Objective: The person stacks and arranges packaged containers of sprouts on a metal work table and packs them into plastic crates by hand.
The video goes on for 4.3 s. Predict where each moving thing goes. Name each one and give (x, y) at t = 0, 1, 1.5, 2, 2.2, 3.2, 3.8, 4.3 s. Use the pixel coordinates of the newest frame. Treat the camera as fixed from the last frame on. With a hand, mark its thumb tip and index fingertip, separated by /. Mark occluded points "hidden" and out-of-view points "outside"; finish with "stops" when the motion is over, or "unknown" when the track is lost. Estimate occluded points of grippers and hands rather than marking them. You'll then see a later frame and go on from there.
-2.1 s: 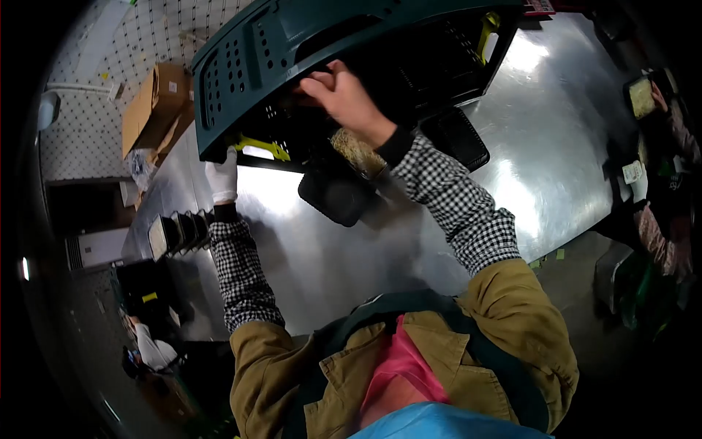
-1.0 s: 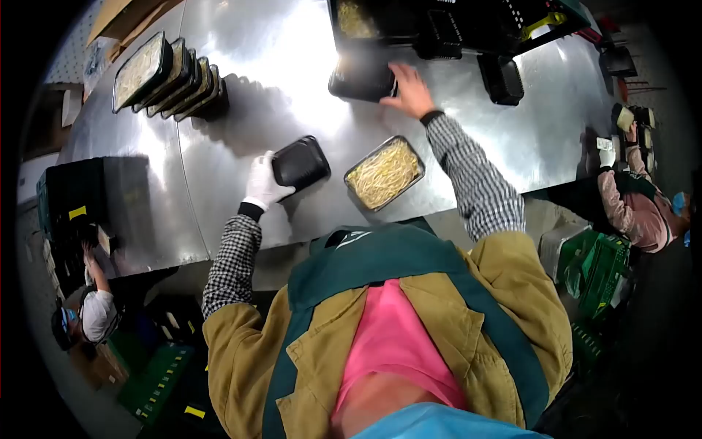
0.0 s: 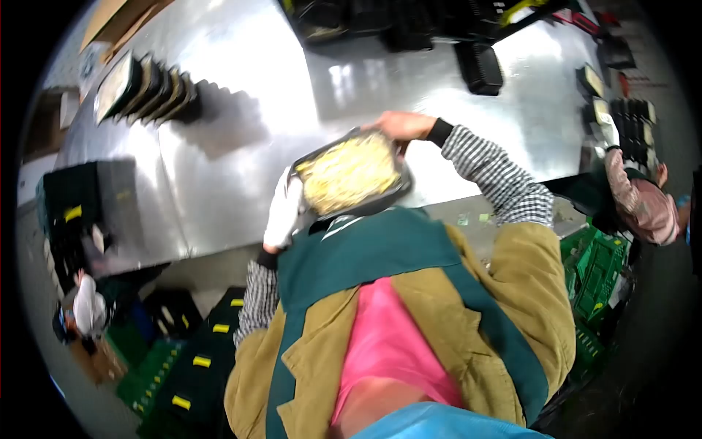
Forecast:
black tray of sprouts: hidden hidden hidden hidden hidden (201, 157) (194, 131) (194, 131)
black tray of sprouts: (479, 67) (363, 173) (345, 164) (350, 181) hidden hidden hidden hidden
black tray of sprouts: hidden (408, 40) (395, 24) (454, 82) (363, 179) (136, 145) (106, 145) (112, 138)
left hand: (294, 178)/(295, 170) (346, 203)/(313, 159) (353, 183)/(342, 138) (271, 192)/(234, 158) (378, 217)/(362, 160) (130, 154)/(129, 129) (117, 124)/(106, 106) (118, 121)/(112, 103)
right hand: (372, 136)/(363, 135) (370, 111)/(374, 136) (394, 33)/(418, 15) (500, 54)/(469, 53) (383, 91)/(392, 112) (214, 133)/(218, 130) (188, 102)/(201, 94) (205, 97)/(211, 86)

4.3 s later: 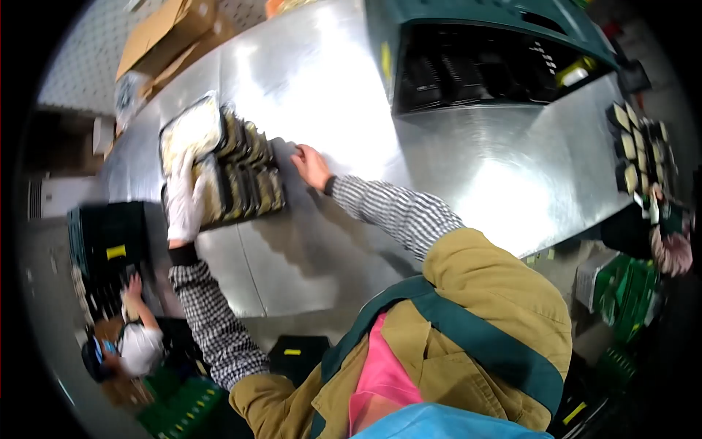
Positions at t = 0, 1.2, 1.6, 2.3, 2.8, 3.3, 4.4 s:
black tray of sprouts: hidden (433, 113) (463, 215) hidden hidden hidden hidden
black tray of sprouts: hidden (447, 87) (467, 95) (479, 210) (482, 211) hidden hidden
black tray of sprouts: hidden (419, 82) (419, 82) (419, 82) (401, 81) (528, 196) hidden
left hand: (200, 176)/(189, 153) (420, 111)/(411, 105) (437, 221)/(453, 211) (446, 229)/(427, 215) (462, 230)/(431, 216) (522, 234)/(517, 197) (554, 252)/(553, 209)
right hand: (294, 158)/(297, 147) (436, 85)/(443, 66) (465, 98)/(471, 78) (486, 162)/(485, 171) (412, 83)/(419, 81) (497, 150)/(481, 148) (539, 176)/(535, 177)

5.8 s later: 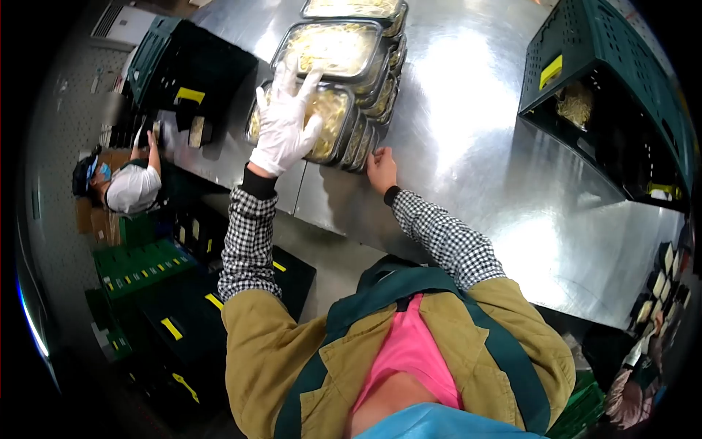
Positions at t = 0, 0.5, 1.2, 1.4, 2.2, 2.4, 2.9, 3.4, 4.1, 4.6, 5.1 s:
black tray of sprouts: (367, 150) (390, 149) (501, 165) hidden hidden hidden hidden hidden hidden hidden hidden
black tray of sprouts: (299, 121) (295, 128) (289, 130) stops
black tray of sprouts: (575, 104) (575, 104) (598, 143) (599, 209) (631, 235) (631, 235) (631, 235) hidden hidden hidden hidden
black tray of sprouts: hidden hidden (564, 82) (564, 82) (560, 215) (554, 231) (571, 224) hidden hidden hidden hidden
black tray of sprouts: hidden hidden hidden hidden (617, 202) (612, 231) (567, 255) (567, 239) hidden hidden hidden
black tray of sprouts: hidden hidden hidden hidden hidden hidden (623, 158) (612, 165) (595, 261) (597, 281) hidden
black tray of sprouts: hidden hidden hidden hidden hidden hidden hidden hidden (635, 168) (621, 256) (561, 244)
left hand: (317, 115)/(317, 69) (315, 114)/(321, 78) (554, 154)/(553, 139) (551, 114)/(543, 119) (526, 220)/(523, 209) (529, 235)/(525, 224) (551, 245)/(537, 215) (541, 230)/(535, 210) (572, 271)/(590, 244) (591, 263)/(592, 222) (598, 294)/(614, 260)
right hand: (370, 153)/(379, 152) (385, 124)/(389, 119) (587, 156)/(587, 153) (579, 209)/(578, 198) (633, 218)/(632, 211) (634, 234)/(629, 219) (607, 152)/(620, 150) (620, 164)/(613, 155) (628, 172)/(643, 173) (649, 251)/(643, 230) (576, 221)/(575, 221)

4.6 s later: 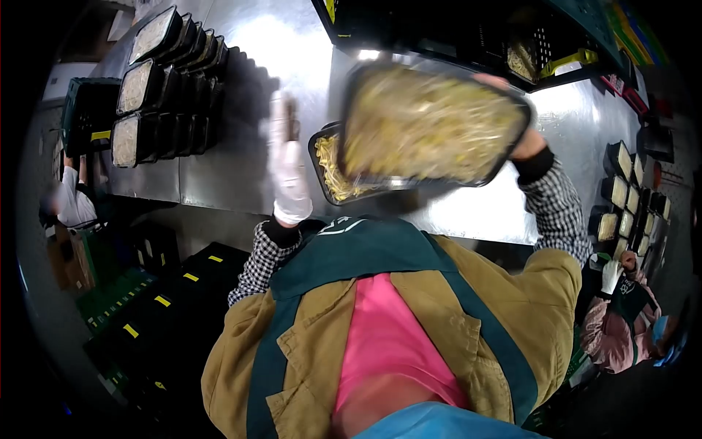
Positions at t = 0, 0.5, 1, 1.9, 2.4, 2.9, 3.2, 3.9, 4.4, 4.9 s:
black tray of sprouts: (431, 126) (377, 148) (251, 193) (142, 193) (128, 201) (128, 201) (127, 201) (126, 200) (126, 200) (119, 197)
left hand: (297, 143)/(277, 98) (391, 188)/(378, 129) (213, 224)/(200, 188) (128, 184)/(119, 161) (127, 184)/(115, 162) (128, 186)/(115, 163) (125, 184)/(115, 163) (126, 184)/(115, 166) (132, 186)/(113, 164) (116, 188)/(103, 175)
right hand: (495, 102)/(466, 76) (428, 125)/(434, 127) (306, 164)/(303, 153) (202, 144)/(210, 135) (198, 156)/(202, 146) (208, 104)/(212, 89) (209, 100)/(219, 90) (216, 64)/(221, 54) (126, 84)/(133, 57) (172, 85)/(173, 69)

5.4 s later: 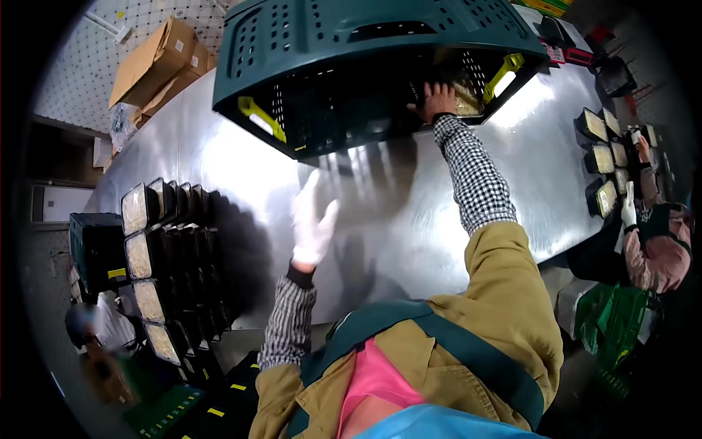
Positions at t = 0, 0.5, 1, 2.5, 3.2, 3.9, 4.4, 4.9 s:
black tray of sprouts: (430, 101) (414, 204) (425, 188) (425, 188) hidden hidden hidden (227, 208)
black tray of sprouts: hidden (414, 100) (393, 118) hidden hidden hidden hidden hidden
black tray of sprouts: (466, 99) (466, 99) (463, 110) (421, 231) hidden hidden hidden hidden
black tray of sprouts: hidden hidden hidden (455, 76) (456, 220) hidden hidden hidden
black tray of sprouts: hidden hidden hidden (377, 82) (444, 199) (451, 192) (281, 223) (167, 184)
left hand: (325, 208)/(308, 183) (414, 94)/(395, 83) (368, 116)/(365, 112) (353, 95)/(354, 96) (377, 251)/(359, 218) (485, 232)/(486, 189) (287, 242)/(281, 208) (164, 191)/(164, 173)
right hand: (412, 107)/(429, 83) (427, 211)/(418, 197) (467, 113)/(463, 114) (459, 56)/(461, 47) (488, 200)/(487, 194) (465, 185)/(466, 180) (360, 204)/(356, 199) (253, 187)/(256, 176)

